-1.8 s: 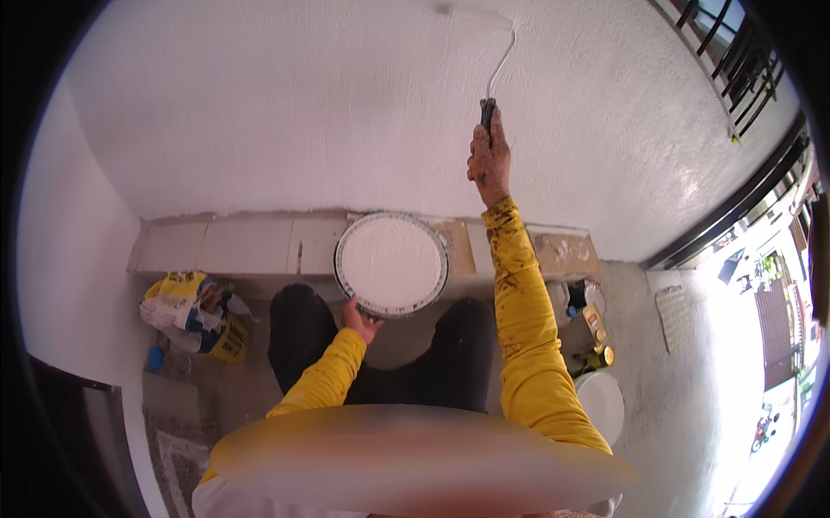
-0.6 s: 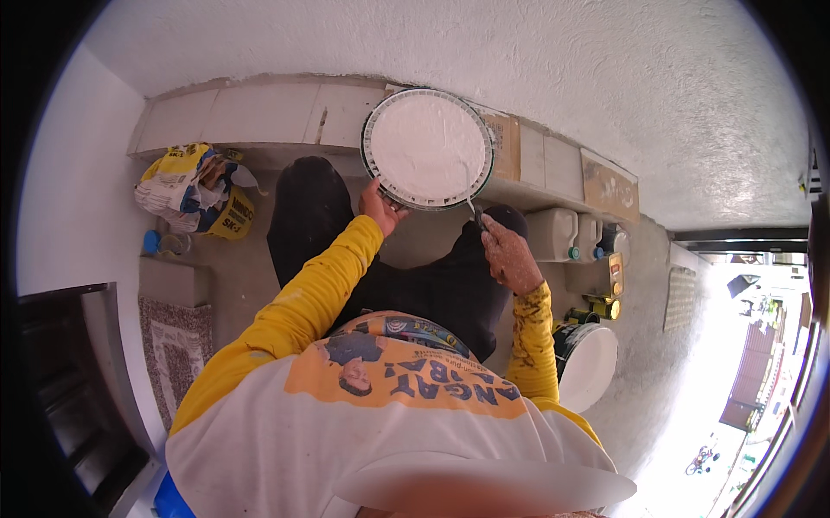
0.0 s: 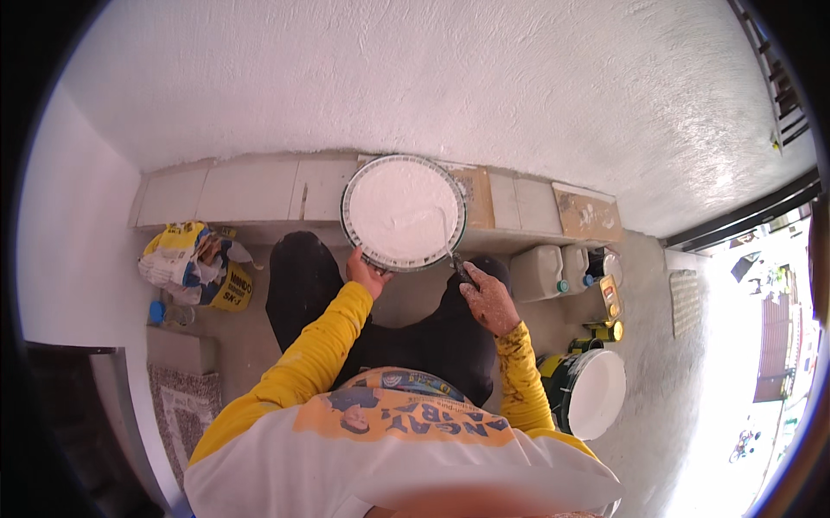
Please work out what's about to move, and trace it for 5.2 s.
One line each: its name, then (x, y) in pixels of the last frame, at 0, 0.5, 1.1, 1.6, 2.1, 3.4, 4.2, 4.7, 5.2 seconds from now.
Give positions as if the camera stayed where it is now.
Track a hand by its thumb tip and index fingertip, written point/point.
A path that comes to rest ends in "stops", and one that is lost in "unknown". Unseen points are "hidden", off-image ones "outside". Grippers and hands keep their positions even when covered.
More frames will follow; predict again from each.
round paint-covered bucket lid: (403, 212) (402, 211) (386, 228) (389, 224) stops
small paint roller with black handle: (449, 246) (503, 88) (457, 173) (458, 171) (474, 152) hidden outside (478, 125) (470, 188)
left hand: (361, 244)/(374, 242) (375, 253)/(379, 242) (354, 266)/(349, 266) (358, 264)/(356, 261) (361, 264)/(361, 260) (362, 260)/(362, 253) stops
right hand: (466, 282)/(468, 254) (486, 156)/(500, 131) (448, 214)/(449, 203) (452, 201)/(451, 195) (466, 203)/(466, 201) outside outside (463, 187)/(476, 159) (460, 221)/(469, 205)

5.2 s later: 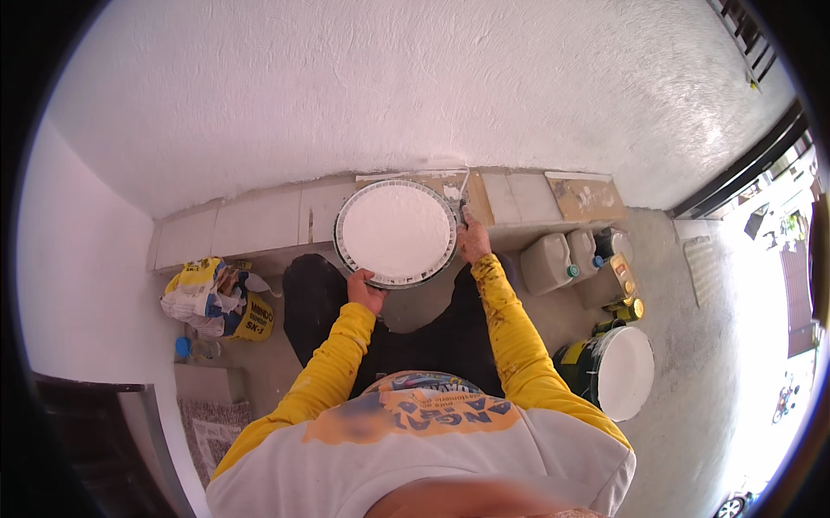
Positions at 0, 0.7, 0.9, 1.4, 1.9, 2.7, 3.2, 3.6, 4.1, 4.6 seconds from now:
round paint-covered bucket lid: (396, 233) (396, 232) (396, 233) (397, 233) (398, 233) (396, 231) (398, 233) (396, 232) (397, 231) (389, 250)
small paint roller with black handle: (463, 190) (525, 9) outside (536, 19) (478, 168) (482, 175) (477, 177) (483, 175) (482, 191) (451, 182)
left hand: (370, 272)/(373, 264) (370, 275)/(373, 261) (372, 273)/(373, 263) (370, 273)/(372, 268) (371, 273)/(376, 262) (370, 273)/(376, 261) (373, 275)/(375, 268) (374, 274)/(375, 268) (374, 273)/(375, 265) (363, 294)/(366, 283)
right hand: (458, 223)/(466, 206) (520, 60)/(531, 38) outside (530, 34)/(543, 10) (478, 212)/(488, 191) (490, 198)/(490, 189) (481, 203)/(476, 200) (491, 201)/(486, 202) (488, 230)/(486, 226) (457, 209)/(456, 206)

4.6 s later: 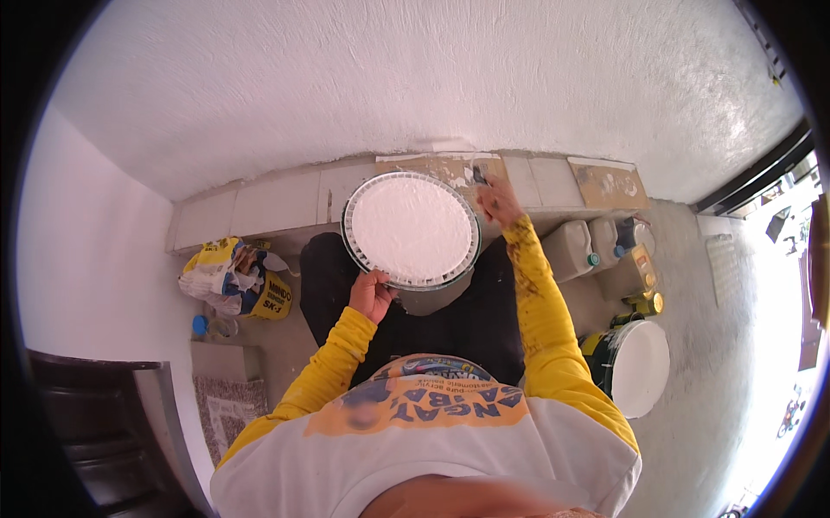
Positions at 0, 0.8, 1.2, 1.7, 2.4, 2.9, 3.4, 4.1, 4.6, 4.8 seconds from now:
round paint-covered bucket lid: (410, 231) (393, 200) (390, 202) (393, 200) (395, 198) (392, 206) (398, 209) stops
small paint roller with black handle: (473, 163) (458, 247) (432, 223) (437, 227) (464, 149) outside outside hidden outside outside
left hand: (382, 274)/(386, 263) (379, 260)/(371, 242) (376, 264)/(367, 240) (374, 264)/(369, 246) (377, 262)/(369, 236) (375, 263)/(369, 235) (378, 262)/(373, 235) (379, 261)/(375, 238) (375, 262)/(372, 244) (375, 262)/(372, 245)
right hand: (479, 191)/(478, 187) (489, 293)/(488, 264) (468, 270)/(463, 241) (462, 278)/(461, 244) (475, 219)/(473, 193) outside (467, 40)/(481, 15) outside outside outside

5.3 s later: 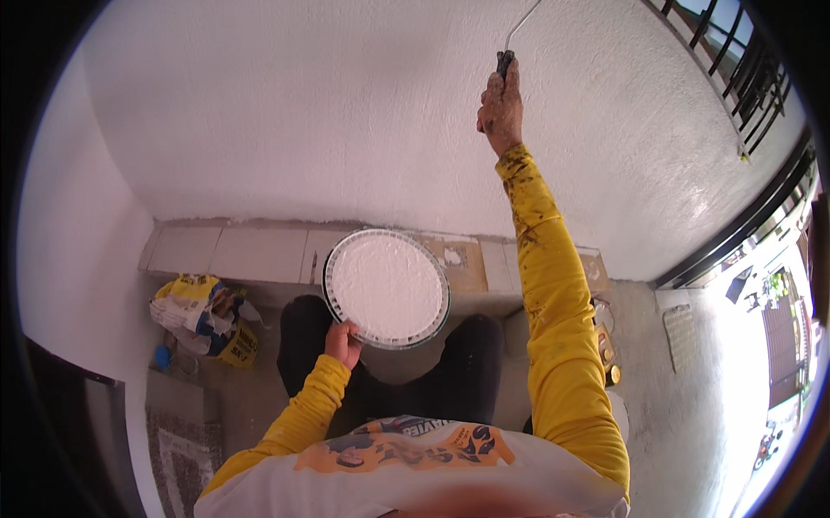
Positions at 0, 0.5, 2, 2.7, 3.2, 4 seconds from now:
round paint-covered bucket lid: (386, 287) (385, 298) (359, 268) (365, 274) (340, 262) (336, 262)
small paint roller with black handle: (508, 40) (453, 215) (435, 315) (406, 290) (452, 213) (438, 233)
left hand: (353, 328)/(354, 305) (353, 334)/(352, 309) (328, 325)/(324, 297) (329, 329)/(324, 296) (317, 321)/(307, 292) (312, 318)/(303, 293)
right hand: (494, 73)/(497, 71) (446, 251)/(455, 237) (463, 344)/(456, 328) (432, 329)/(424, 310) (456, 247)/(454, 246) (436, 250)/(437, 256)

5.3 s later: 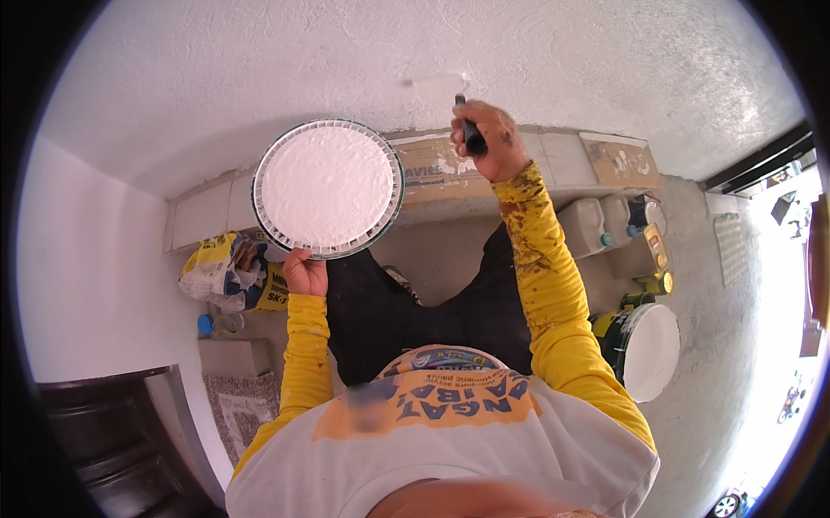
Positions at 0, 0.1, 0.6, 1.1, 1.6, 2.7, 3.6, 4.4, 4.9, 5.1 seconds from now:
round paint-covered bucket lid: (327, 188) (328, 188) (329, 189) (329, 188) (329, 187) (430, 175) (534, 206) (541, 209) (548, 221) (583, 253)
small paint roller with black handle: (462, 96) (461, 80) (475, 122) outside outside (583, 166) (694, 251) (696, 254) (672, 281) (664, 336)
paint-stained cardboard piece printed DAVIES: (428, 167) (428, 167) (428, 167) (428, 167) (428, 167) hidden (428, 158) (384, 168) (359, 168) (359, 168)
left hand: (306, 252)/(298, 226) (306, 253)/(298, 226) (305, 254)/(297, 228) (306, 254)/(298, 232) (306, 251)/(297, 226) (357, 236)/(374, 204) (403, 194)/(407, 194) (341, 199)/(349, 208) (466, 186)/(490, 186) (534, 219)/(546, 218)
right hand: (460, 124)/(460, 118) (461, 122)/(460, 109) (480, 144)/(475, 135) (526, 7)/outside (498, 19)/(490, 17) (529, 207)/(533, 202) (611, 262)/(629, 249) (610, 265)/(634, 247) (619, 299)/(623, 295) (631, 357)/(642, 356)

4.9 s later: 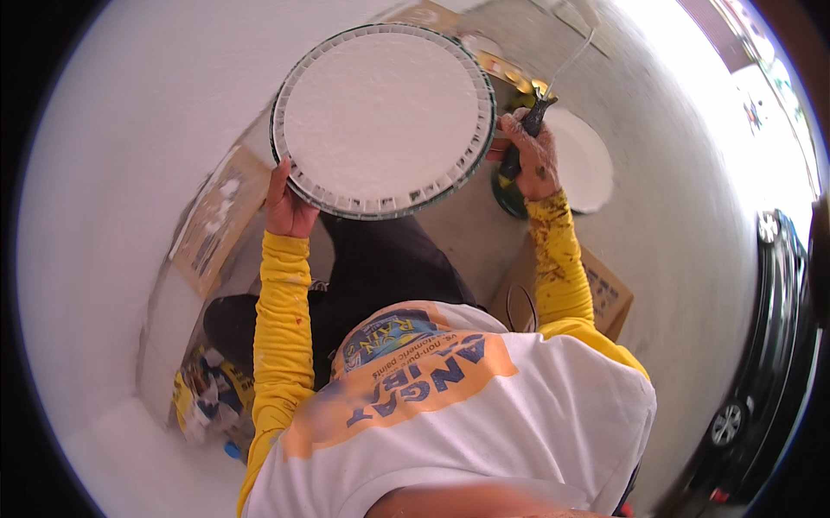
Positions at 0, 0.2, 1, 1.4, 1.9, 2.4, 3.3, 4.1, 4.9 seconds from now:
round paint-covered bucket lid: (383, 120) (443, 120) (503, 124) (513, 139) (498, 125) (495, 125) (534, 145) (215, 204) (153, 284)
small paint roller with black handle: (555, 80) (588, 135) (570, 175) (579, 169) (567, 189) (603, 157) (653, 172) (258, 151) (89, 125)
left hand: (281, 161)/(306, 139) (368, 130)/(381, 119) (474, 128)/(471, 111) (476, 137)/(480, 124) (464, 135)/(467, 115) (457, 133)/(462, 122) (494, 151)/(500, 138) (224, 266)/(207, 234) (176, 364)/(151, 336)
right hand: (512, 134)/(516, 127) (572, 175)/(583, 166) (583, 208)/(583, 196) (592, 226)/(601, 201) (582, 220)/(583, 232) (607, 214)/(608, 201) (643, 226)/(654, 212) (323, 175)/(317, 160) (128, 158)/(133, 144)

